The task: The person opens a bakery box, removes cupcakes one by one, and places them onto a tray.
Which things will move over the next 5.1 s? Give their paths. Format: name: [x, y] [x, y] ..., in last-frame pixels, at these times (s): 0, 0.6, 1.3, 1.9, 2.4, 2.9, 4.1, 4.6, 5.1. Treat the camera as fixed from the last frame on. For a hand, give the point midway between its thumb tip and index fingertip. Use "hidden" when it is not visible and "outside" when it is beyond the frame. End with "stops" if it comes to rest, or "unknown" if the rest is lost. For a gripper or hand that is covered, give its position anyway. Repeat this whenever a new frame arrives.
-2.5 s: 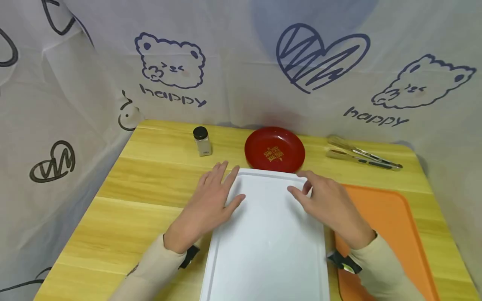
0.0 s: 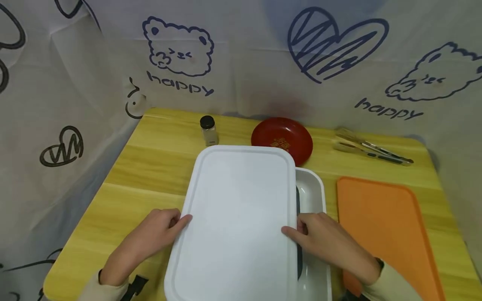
white box lid: [237, 221] [193, 217] [159, 215] [147, 211] stops
left hand: [187, 220] [149, 219] [117, 216] [108, 210] [111, 208] [114, 205] [223, 208] stops
right hand: [286, 229] [241, 217] [208, 216] [183, 212] [182, 207] [185, 204] [245, 242] [245, 249] [244, 252]

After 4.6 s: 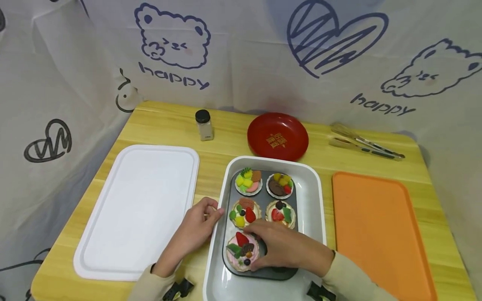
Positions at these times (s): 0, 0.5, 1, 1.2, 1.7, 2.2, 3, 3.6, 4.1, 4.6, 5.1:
pink frosted cupcake: [243, 252] [243, 253] [242, 252] [241, 252] [239, 250] [239, 246] [306, 190] [365, 174] [396, 182] [399, 185] [399, 185]
right hand: [243, 245] [242, 248] [241, 245] [241, 245] [239, 243] [238, 240] [304, 190] [358, 175] [385, 181] [387, 183] [389, 183]

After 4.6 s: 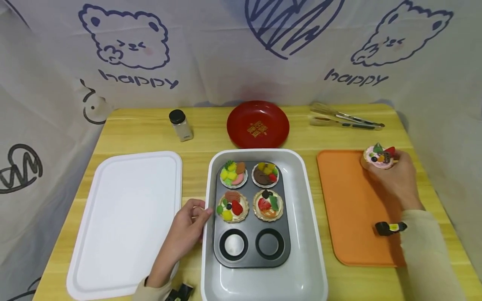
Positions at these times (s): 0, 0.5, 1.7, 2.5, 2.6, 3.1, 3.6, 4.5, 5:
cream cupcake with strawberry and dark berry: [268, 206] [268, 206] [268, 206] [267, 205] [268, 205] [267, 205] [267, 204] [287, 186] [332, 162]
right hand: [369, 158] [370, 157] [291, 167] [264, 197] [263, 199] [265, 202] [265, 202] [282, 186] [323, 162]

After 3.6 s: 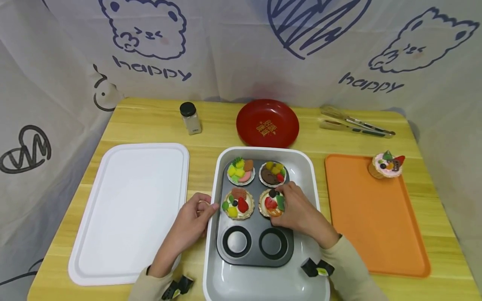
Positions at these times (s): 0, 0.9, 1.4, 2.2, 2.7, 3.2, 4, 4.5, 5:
cream cupcake with strawberry and dark berry: [273, 203] [296, 187] [343, 166] [350, 163] stops
right hand: [271, 202] [291, 186] [333, 166] [343, 160] [342, 161] [342, 160] [341, 153] [299, 161] [253, 189]

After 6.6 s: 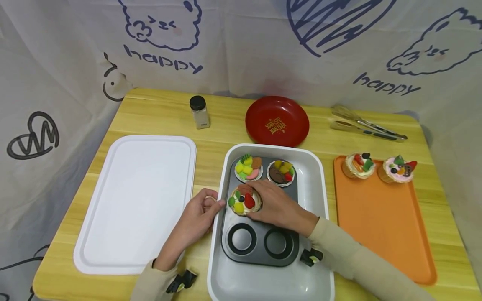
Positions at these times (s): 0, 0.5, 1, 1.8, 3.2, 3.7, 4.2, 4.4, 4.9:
cream cupcake with strawberry and yellow fruit: [245, 201] [245, 199] [251, 194] [347, 171] [401, 200] stops
right hand: [243, 197] [243, 195] [250, 190] [341, 170] [393, 196] [393, 197] [397, 188] [385, 178] [317, 164]

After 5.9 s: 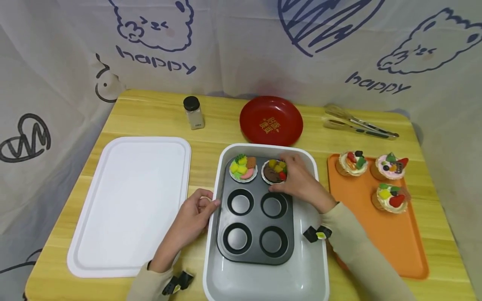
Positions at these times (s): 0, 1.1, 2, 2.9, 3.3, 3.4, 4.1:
chocolate fruit cupcake: [275, 171] [276, 170] [308, 162] [363, 190] [359, 195] stops
right hand: [272, 171] [272, 171] [300, 162] [349, 187] [347, 192] stops

